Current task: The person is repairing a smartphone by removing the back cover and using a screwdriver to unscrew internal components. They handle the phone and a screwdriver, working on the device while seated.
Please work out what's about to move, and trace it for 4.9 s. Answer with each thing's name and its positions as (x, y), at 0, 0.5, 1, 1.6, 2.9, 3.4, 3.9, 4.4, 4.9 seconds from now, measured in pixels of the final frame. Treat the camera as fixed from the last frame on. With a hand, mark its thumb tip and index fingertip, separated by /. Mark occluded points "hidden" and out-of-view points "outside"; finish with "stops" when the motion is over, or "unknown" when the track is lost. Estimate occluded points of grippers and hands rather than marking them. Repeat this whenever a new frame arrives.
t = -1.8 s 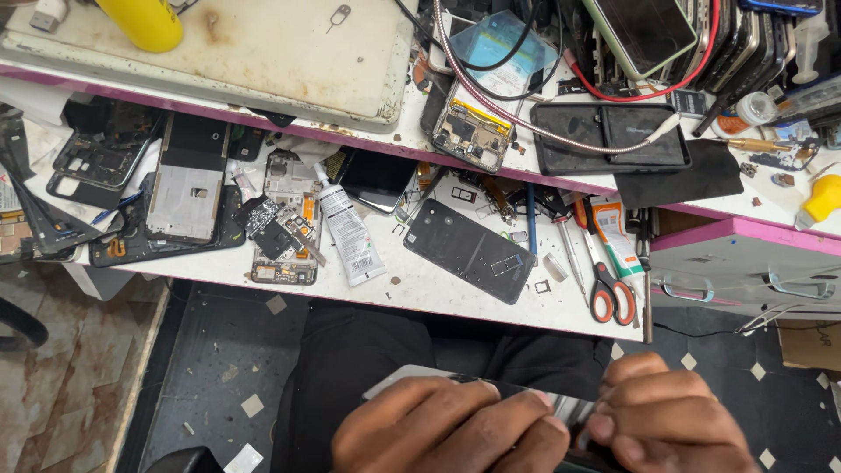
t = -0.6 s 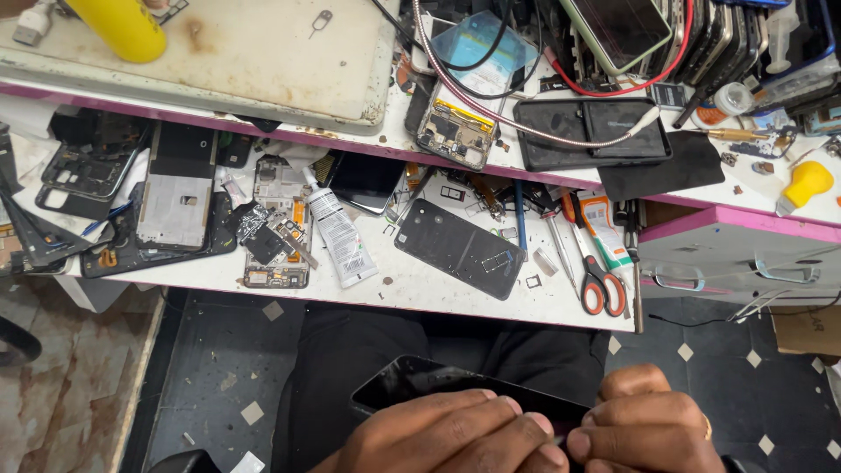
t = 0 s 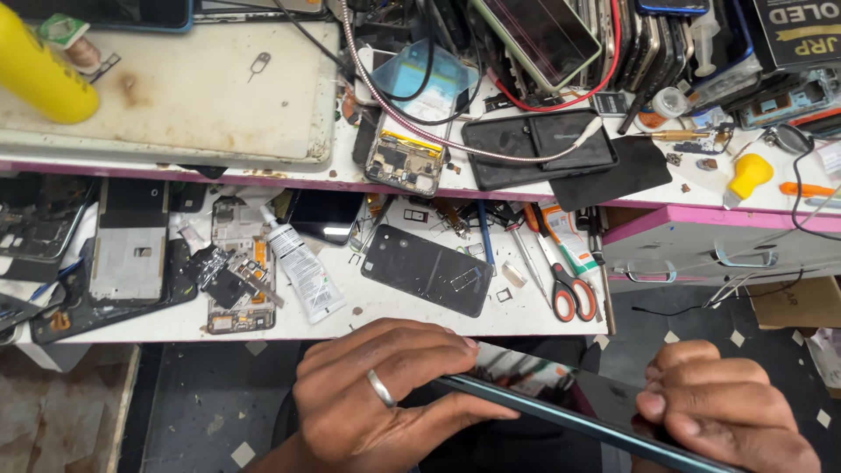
smartphone with exposed battery: (578, 401) (513, 355) (442, 352) (412, 338) (386, 328) (335, 366) (284, 404) (292, 397) (315, 387)
silver precision screwdriver with pink cap: (531, 265) (531, 265) (531, 265) (531, 265) (525, 243) (509, 289) (452, 260) (445, 259) (465, 257)
left hand: (514, 409)/(464, 357) (487, 355)/(448, 270) (384, 303)/(464, 318) (376, 267)/(439, 306) (385, 275)/(412, 296) (298, 278)/(354, 325) (227, 332)/(339, 324) (243, 330)/(330, 325) (259, 313)/(352, 310)
right hand: (651, 403)/(700, 412) (557, 435)/(578, 431) (466, 446)/(461, 432) (547, 256)/(547, 259) (528, 253)/(534, 233) (496, 267)/(475, 245) (439, 234)/(430, 224) (428, 231)/(439, 223) (450, 247)/(469, 226)

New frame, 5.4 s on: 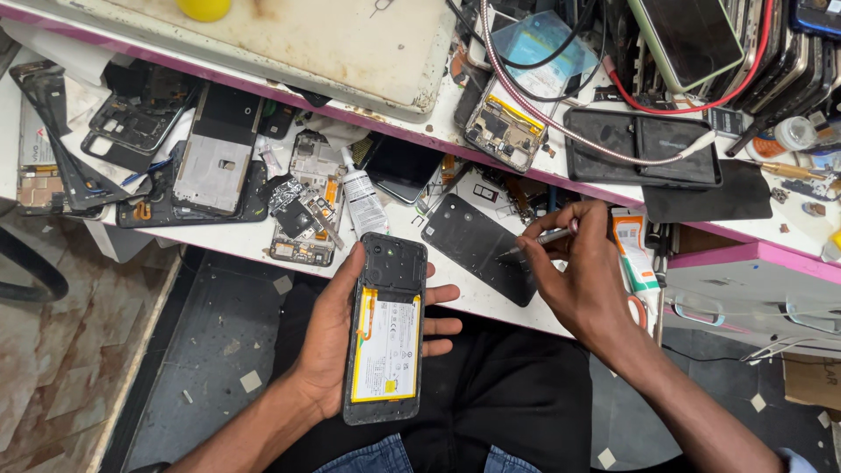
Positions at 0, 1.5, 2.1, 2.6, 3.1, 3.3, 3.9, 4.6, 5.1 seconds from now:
smartphone with exposed battery: (385, 330) (433, 342) (456, 373) stops
silver precision screwdriver with pink cap: (539, 242) (566, 266) (559, 271) (554, 272) (557, 272) (558, 274) (556, 313) (560, 301) (566, 305)
left hand: (351, 245)/(433, 269) (414, 254)/(481, 287) (463, 289)/(508, 327) (464, 289)/(509, 330) (462, 289)/(509, 327) (460, 288)/(506, 328) (472, 294)/(498, 286) (469, 291)/(498, 289) (477, 299)/(504, 298)
right hand: (527, 240)/(564, 223) (577, 252)/(599, 249) (574, 263)/(587, 261) (569, 262)/(581, 261) (568, 263)/(583, 260) (567, 269)/(590, 263) (527, 326)/(574, 307) (536, 313)/(573, 279) (542, 306)/(592, 304)

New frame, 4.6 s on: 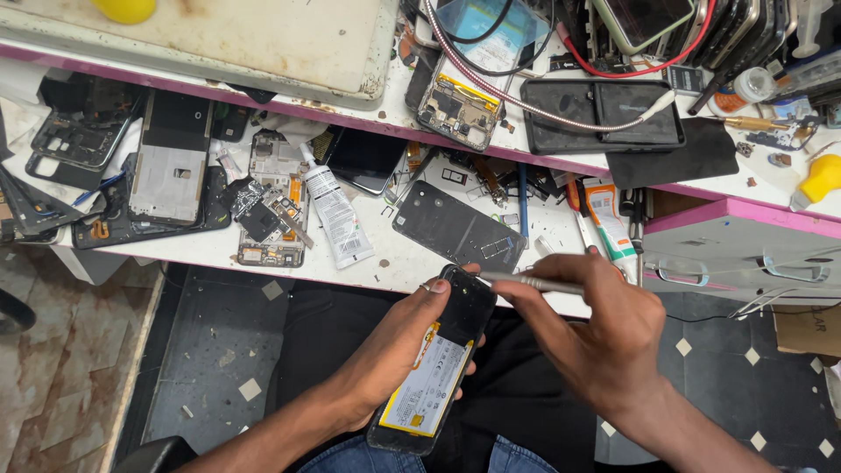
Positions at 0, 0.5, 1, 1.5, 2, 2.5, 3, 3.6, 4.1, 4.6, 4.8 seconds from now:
silver precision screwdriver with pink cap: (528, 281) (534, 284) (532, 288) (539, 273) (536, 275) (528, 293) (512, 306) (506, 310) (502, 315) (501, 318) (498, 312)
left hand: (440, 279)/(474, 274) (449, 287)/(480, 283) (440, 286)/(475, 288) (433, 278)/(485, 310) (433, 280)/(485, 316) (428, 275)/(482, 281) (428, 276)/(481, 287) (427, 276)/(479, 289) (429, 275)/(479, 312) (426, 273)/(478, 322) (424, 270)/(479, 316)
right hand: (506, 295)/(539, 257) (511, 288)/(560, 281) (516, 289)/(553, 285) (528, 288)/(551, 267) (525, 288)/(557, 255) (525, 300)/(560, 268) (502, 315)/(535, 283) (496, 321)/(528, 291) (484, 344)/(515, 299) (484, 331)/(503, 297) (482, 341)/(508, 296)

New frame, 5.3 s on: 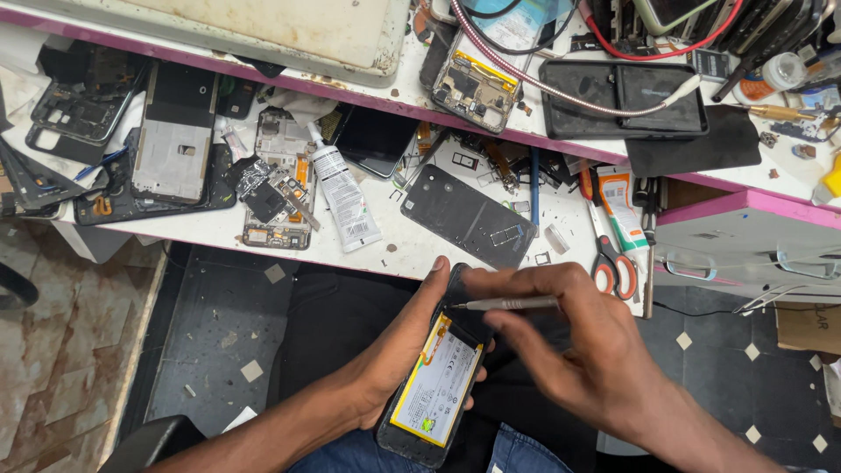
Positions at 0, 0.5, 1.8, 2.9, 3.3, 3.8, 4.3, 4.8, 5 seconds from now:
smartphone with exposed battery: (436, 365) (439, 367) (424, 325) (426, 325) (425, 324) (428, 323) (426, 325) (421, 324) (416, 321)
silver precision screwdriver with pink cap: (513, 304) (524, 299) (547, 232) (550, 223) (551, 222) (545, 244) (546, 249) (532, 242) (535, 242)
left hand: (435, 261)/(488, 324) (434, 264)/(489, 320) (395, 236)/(457, 243) (392, 233)/(462, 238) (393, 233)/(460, 233) (401, 239)/(456, 232) (404, 244)/(454, 237) (399, 240)/(450, 238) (396, 238)/(448, 236)
right hand: (494, 327)/(526, 295) (514, 294)/(551, 286) (561, 223)/(572, 213) (560, 214)/(570, 203) (561, 211)/(573, 201) (544, 246)/(571, 229) (530, 256)/(559, 221) (517, 252)/(542, 224) (526, 245)/(547, 231)

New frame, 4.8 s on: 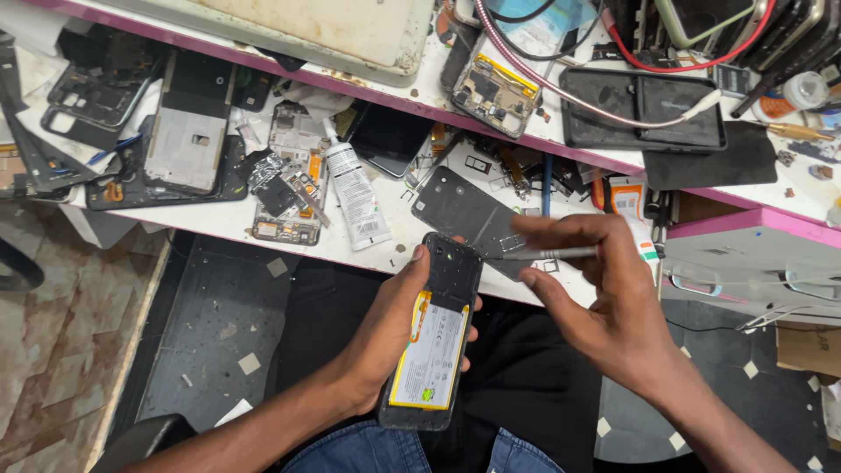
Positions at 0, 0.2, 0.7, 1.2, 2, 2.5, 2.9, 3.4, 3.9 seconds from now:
smartphone with exposed battery: (431, 331) (426, 328) (415, 331) (388, 346) (394, 331) (417, 327) stops
silver precision screwdriver with pink cap: (549, 254) (550, 253) (534, 256) (529, 218) (552, 219) (529, 257) (535, 253) stops
left hand: (414, 245)/(463, 245) (411, 243)/(461, 243) (397, 246)/(450, 246) (365, 263)/(421, 255) (365, 249)/(428, 259) (381, 240)/(452, 244) (387, 236)/(460, 246) (389, 235)/(460, 242) (386, 236)/(450, 237)
right hand: (533, 264)/(560, 236) (541, 256)/(564, 242) (525, 259)/(546, 253) (516, 221)/(539, 214) (544, 217)/(568, 205) (539, 247)/(548, 236) (539, 245)/(551, 234) (540, 243)/(550, 230) (536, 255)/(559, 236)

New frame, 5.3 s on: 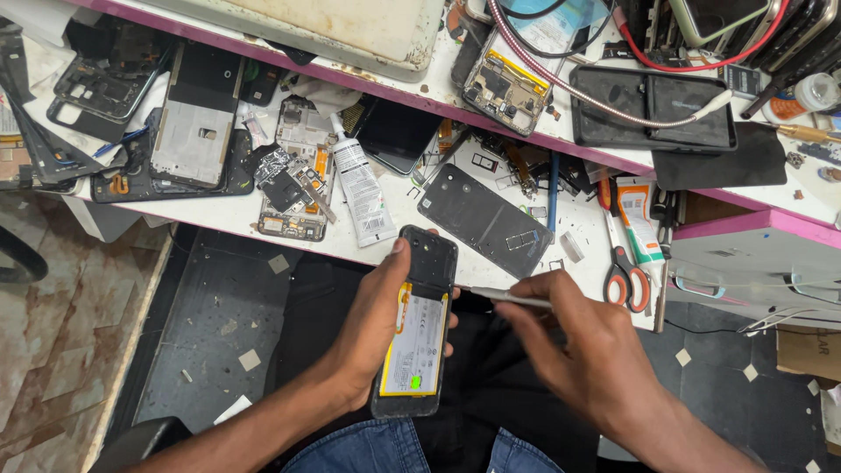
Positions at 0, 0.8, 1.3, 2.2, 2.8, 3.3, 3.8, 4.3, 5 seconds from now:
smartphone with exposed battery: (415, 323) (441, 324) (436, 325) (426, 323) (419, 325) (428, 328) (439, 346) stops
silver precision screwdriver with pink cap: (515, 298) (549, 306) (537, 304) (568, 256) (537, 247) (563, 248) (564, 259) (558, 258) (555, 278)
left hand: (401, 242)/(449, 272) (438, 241)/(475, 267) (434, 243)/(468, 274) (413, 241)/(453, 280) (406, 241)/(447, 277) (418, 240)/(468, 281) (438, 256)/(490, 306) (442, 260)/(492, 310) (451, 268)/(485, 281)
right hand: (507, 321)/(532, 300) (537, 315)/(553, 305) (526, 310)/(553, 310) (553, 247)/(567, 256) (529, 243)/(550, 244) (567, 237)/(583, 242) (567, 255)/(585, 252) (560, 256)/(577, 251) (551, 276)/(574, 273)

